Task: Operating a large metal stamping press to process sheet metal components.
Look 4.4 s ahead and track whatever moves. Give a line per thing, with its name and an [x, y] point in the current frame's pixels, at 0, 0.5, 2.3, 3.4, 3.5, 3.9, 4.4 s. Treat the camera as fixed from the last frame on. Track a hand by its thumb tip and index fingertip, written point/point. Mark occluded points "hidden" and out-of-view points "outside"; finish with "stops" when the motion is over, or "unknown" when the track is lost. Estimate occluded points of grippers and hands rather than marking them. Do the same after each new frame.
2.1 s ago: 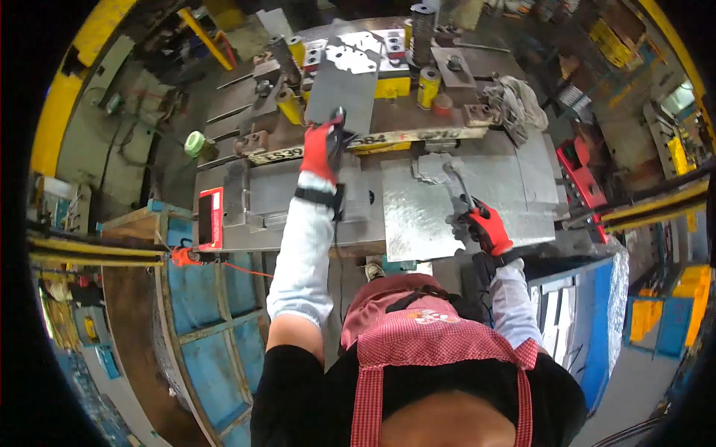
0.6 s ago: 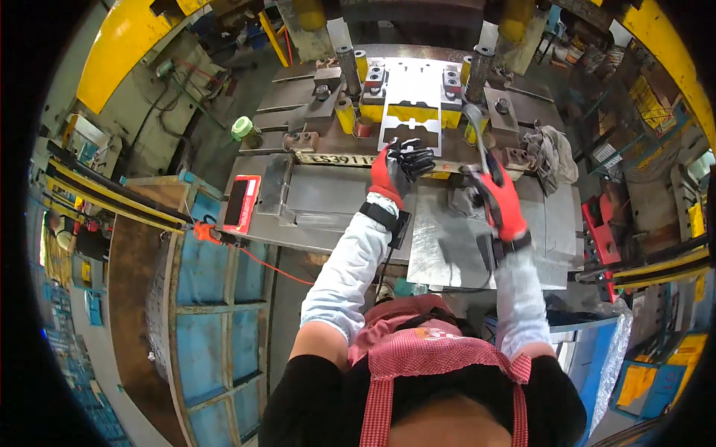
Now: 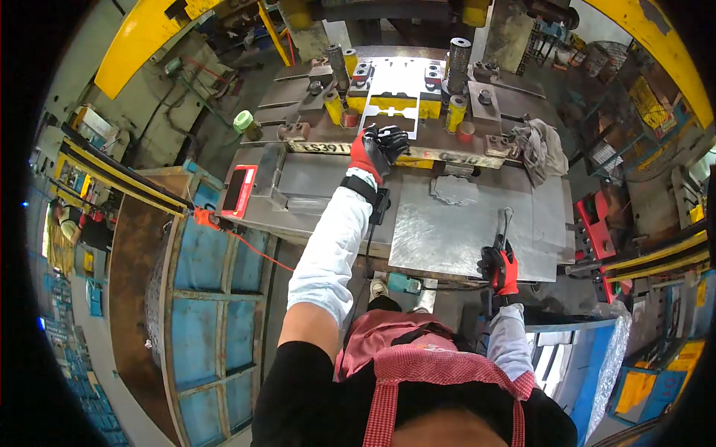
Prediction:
metal pick-up wand with round tip: [505, 235] [506, 235] [493, 184] [472, 213] [491, 220] [478, 203] [440, 198]
rectangular metal sheet: [394, 97] [396, 97] [395, 99] [368, 155] [361, 184] [174, 278] hidden
left hand: [376, 123]/[398, 124] [375, 124]/[397, 125] [379, 125]/[402, 129] [343, 202]/[348, 194] [328, 234]/[331, 227] [188, 326]/[192, 313] [309, 236]/[321, 228]
right hand: [495, 250]/[497, 244] [497, 251]/[498, 246] [483, 216]/[493, 193] [480, 227]/[478, 218] [489, 228]/[489, 218] [480, 217]/[475, 215] [441, 225]/[441, 205]

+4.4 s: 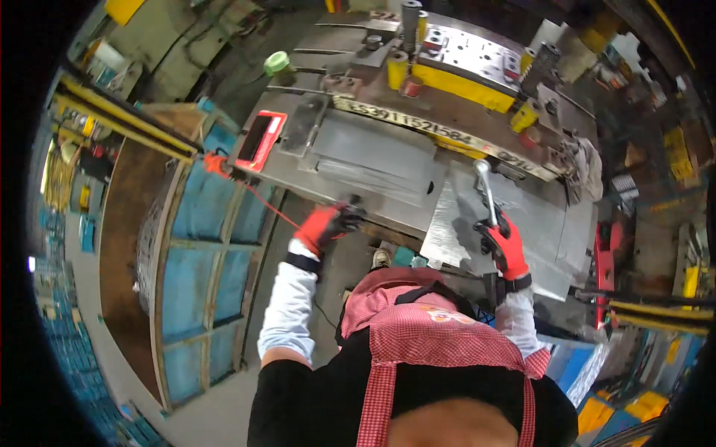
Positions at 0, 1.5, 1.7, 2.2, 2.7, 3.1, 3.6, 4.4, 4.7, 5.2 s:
metal pick-up wand with round tip: [489, 199] [502, 174] [501, 160] [509, 162] [542, 249] [541, 248] [542, 249] [542, 248] [541, 249] [523, 119]
rectangular metal sheet: [375, 149] [471, 87] [470, 79] stops
left hand: [339, 209]/[353, 201] [452, 85]/[454, 91] [443, 79]/[454, 85] [446, 105]/[464, 114] [445, 102]/[457, 108] [443, 101]/[454, 103] [449, 102]/[460, 104] [444, 100]/[458, 105] [448, 102]/[460, 104] [444, 102]/[461, 113]
right hand: [485, 228]/[488, 206] [509, 216]/[508, 191] [508, 201]/[503, 181] [509, 199]/[506, 184] [525, 264]/[530, 253] [526, 263]/[529, 253] [527, 261]/[526, 260] [526, 262]/[530, 254] [526, 264]/[530, 254] [513, 156]/[518, 140]

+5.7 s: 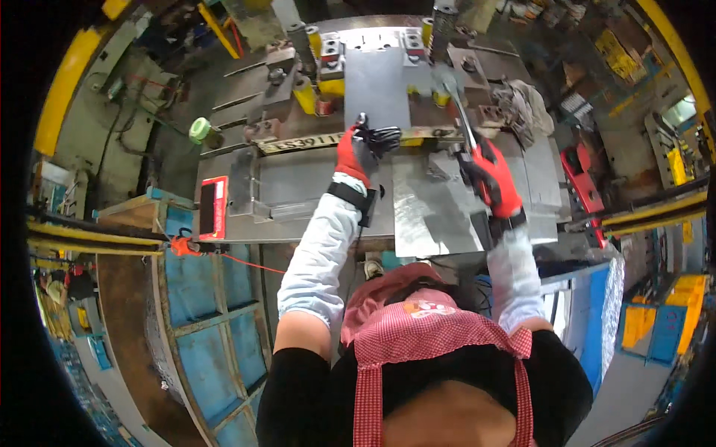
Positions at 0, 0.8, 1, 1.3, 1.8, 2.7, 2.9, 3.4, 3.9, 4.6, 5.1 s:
metal pick-up wand with round tip: [463, 116] [507, 192] [514, 201] [514, 201] [514, 200] [513, 201] [512, 202] [517, 200] [405, 49] [477, 187] [439, 183]
rectangular metal sheet: [376, 87] [377, 58] [377, 58] [377, 58] [377, 58] [377, 58] [377, 58] [377, 58] [377, 58] [377, 60] [365, 199]
small stamped metal piece: [434, 78] [454, 166] [454, 166] [454, 166] [454, 166] [454, 166] [454, 166] [454, 166] hidden hidden hidden
left hand: [361, 113]/[390, 123] [345, 114]/[366, 112] [347, 207]/[347, 195] [347, 244]/[340, 223] [344, 239]/[338, 224] [344, 238]/[338, 219] [342, 239]/[337, 222] [345, 239]/[338, 226] [389, 125]/[393, 122] [369, 90]/[373, 90] [323, 156]/[330, 143]
right hand: [467, 157]/[464, 134] [502, 217]/[502, 202] [504, 221]/[502, 213] [504, 221]/[503, 217] [503, 221]/[501, 215] [504, 220]/[504, 216] [503, 221]/[503, 215] [504, 225]/[508, 205] [415, 76]/[406, 68] [481, 211]/[479, 194] [467, 230]/[466, 185]

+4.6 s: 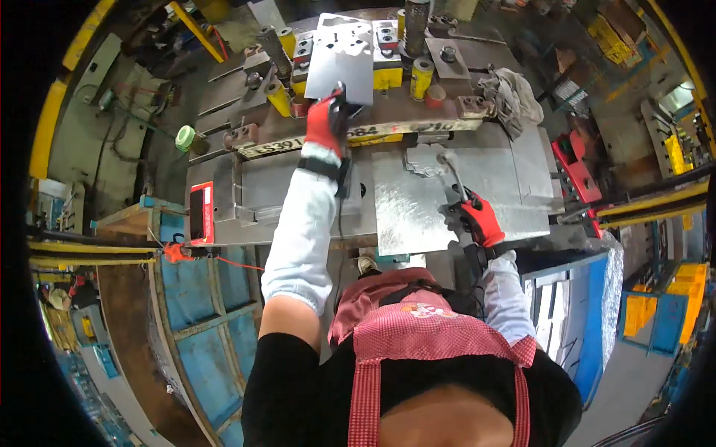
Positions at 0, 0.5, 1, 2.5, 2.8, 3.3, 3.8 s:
metal pick-up wand with round tip: [458, 181] [409, 182] [390, 99] [478, 191] stops
rectangular metal sheet: [341, 59] [333, 205] [355, 107] [345, 72] [342, 72] [347, 70] [348, 87]
left hand: [337, 91]/[341, 90] [289, 165]/[296, 151] [293, 124]/[327, 124] [316, 105]/[330, 100] [314, 104]/[330, 98] [319, 102]/[336, 98] [318, 99]/[335, 96]
right hand: [463, 206]/[460, 188] [442, 229]/[438, 182] [419, 136]/[408, 117] [476, 210]/[473, 202] stops

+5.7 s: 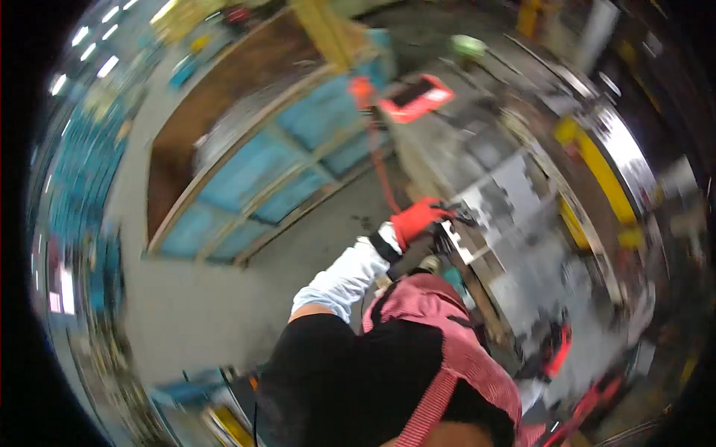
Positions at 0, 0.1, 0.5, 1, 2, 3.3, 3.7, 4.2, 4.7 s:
metal pick-up wand with round tip: [563, 322] [566, 316] [574, 306] [557, 258] [546, 287] [607, 279] [572, 335] stops
rectangular metal sheet: [498, 210] [452, 192] [234, 91] hidden hidden hidden hidden hidden hidden
rectangular metal sheet: [470, 154] [470, 154] [470, 154] [470, 154] [499, 176] [598, 164] stops
left hand: [437, 229]/[451, 216] [398, 233]/[406, 217] [255, 117]/[271, 115] [470, 228]/[473, 229] [496, 199]/[506, 196] [577, 173]/[584, 187] [582, 172]/[589, 186] [580, 170]/[585, 179] [580, 170]/[586, 179]
right hand: [549, 333]/[553, 318] [564, 329]/[557, 324] [570, 317]/[562, 312] [539, 295]/[550, 275] [540, 335]/[547, 302] [584, 305]/[585, 296] [552, 340]/[553, 338] stops

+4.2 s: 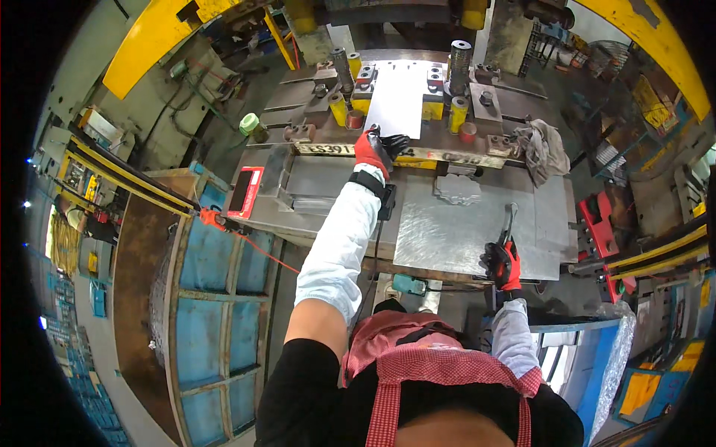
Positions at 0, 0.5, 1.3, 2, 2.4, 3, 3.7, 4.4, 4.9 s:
metal pick-up wand with round tip: [510, 226] [510, 226] [511, 226] [421, 86] [480, 203] [508, 216] [515, 232] stops
left hand: [376, 124]/[390, 124] [376, 124]/[390, 123] [376, 123]/[391, 124] [383, 127]/[407, 136] [379, 122]/[401, 129] [358, 145]/[370, 144] [355, 245]/[352, 231] stops
right hand: [499, 246]/[500, 240] [501, 246]/[501, 242] [501, 246]/[498, 244] [427, 97]/[424, 101] [483, 233]/[482, 219] [500, 244]/[500, 231] [502, 251]/[503, 250] stops

